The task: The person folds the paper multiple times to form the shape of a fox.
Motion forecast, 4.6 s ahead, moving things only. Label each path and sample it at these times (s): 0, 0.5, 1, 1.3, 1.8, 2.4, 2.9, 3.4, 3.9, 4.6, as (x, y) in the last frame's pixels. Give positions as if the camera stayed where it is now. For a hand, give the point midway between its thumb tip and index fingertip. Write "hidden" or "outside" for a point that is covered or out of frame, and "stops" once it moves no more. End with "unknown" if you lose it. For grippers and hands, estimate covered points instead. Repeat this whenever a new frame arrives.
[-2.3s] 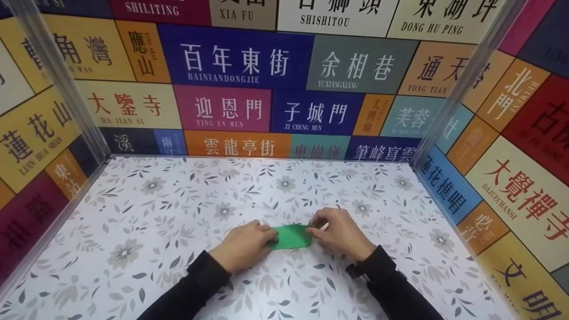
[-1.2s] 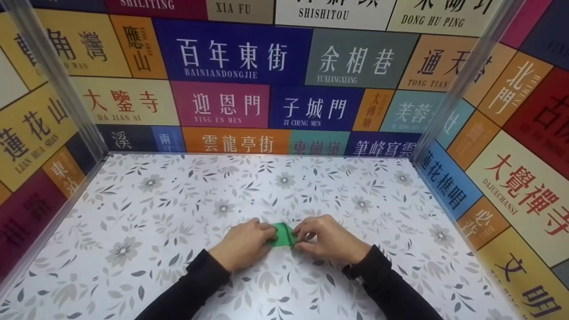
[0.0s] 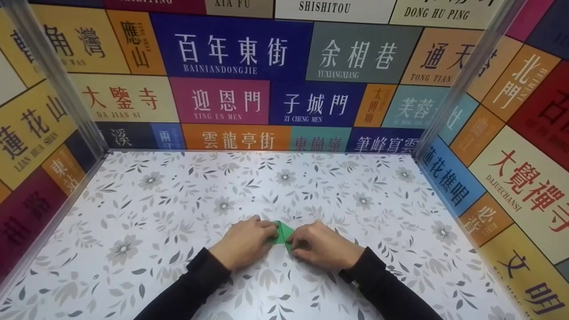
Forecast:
right hand: (297, 247) (300, 249) (300, 251) (299, 252) (297, 251) (290, 238) (292, 247) (296, 253) (302, 234) (295, 223)

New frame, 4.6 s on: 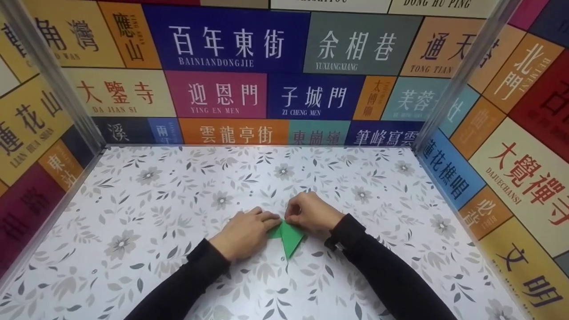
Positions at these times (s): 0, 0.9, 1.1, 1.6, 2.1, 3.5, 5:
right hand: (293, 217) (291, 215) (294, 216) (297, 220) (302, 224) (312, 227) (295, 226)

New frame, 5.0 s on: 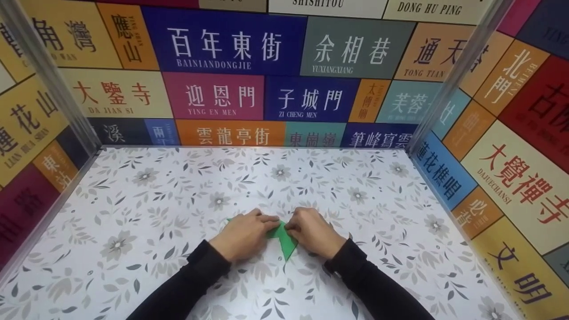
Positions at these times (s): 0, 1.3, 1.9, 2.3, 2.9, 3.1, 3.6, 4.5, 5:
green origami paper: (283, 236) (269, 228) (270, 227) (270, 227) (272, 228) (273, 228) (278, 231) stops
left hand: (277, 225) (248, 215) (251, 211) (257, 211) (261, 218) (263, 220) (271, 229) (272, 233) (276, 237)

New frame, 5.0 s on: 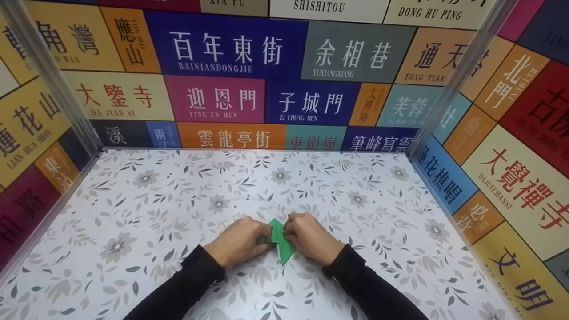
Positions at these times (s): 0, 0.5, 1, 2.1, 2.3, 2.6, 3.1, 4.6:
left hand: (276, 241) (277, 245) (278, 250) (280, 248) (280, 246) (277, 245) (283, 253) (283, 254)

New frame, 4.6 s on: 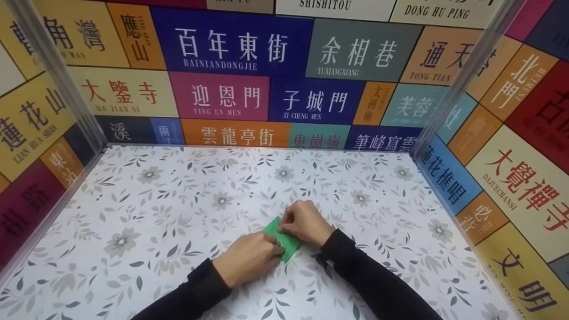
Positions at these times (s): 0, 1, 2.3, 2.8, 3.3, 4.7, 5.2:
left hand: (285, 252) (276, 214) (280, 212) (277, 215) (276, 218) (275, 220) (271, 222)

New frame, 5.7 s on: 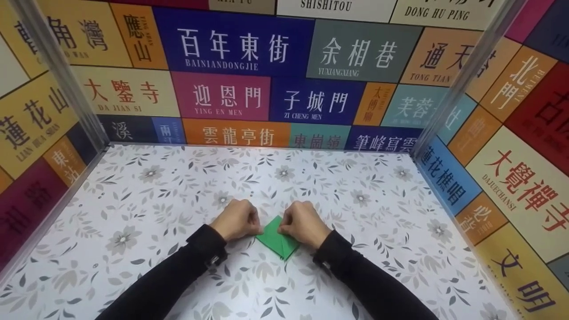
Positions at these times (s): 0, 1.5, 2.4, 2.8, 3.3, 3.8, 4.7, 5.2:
green origami paper: (278, 239) (279, 238) (280, 238) (279, 238) (278, 230) (276, 216) (279, 198) (283, 208)
left hand: (265, 226) (271, 228) (274, 229) (274, 225) (274, 217) (270, 205) (267, 191) (274, 202)
right hand: (285, 225) (286, 225) (285, 225) (287, 224) (293, 212) (294, 206) (299, 192) (307, 189)

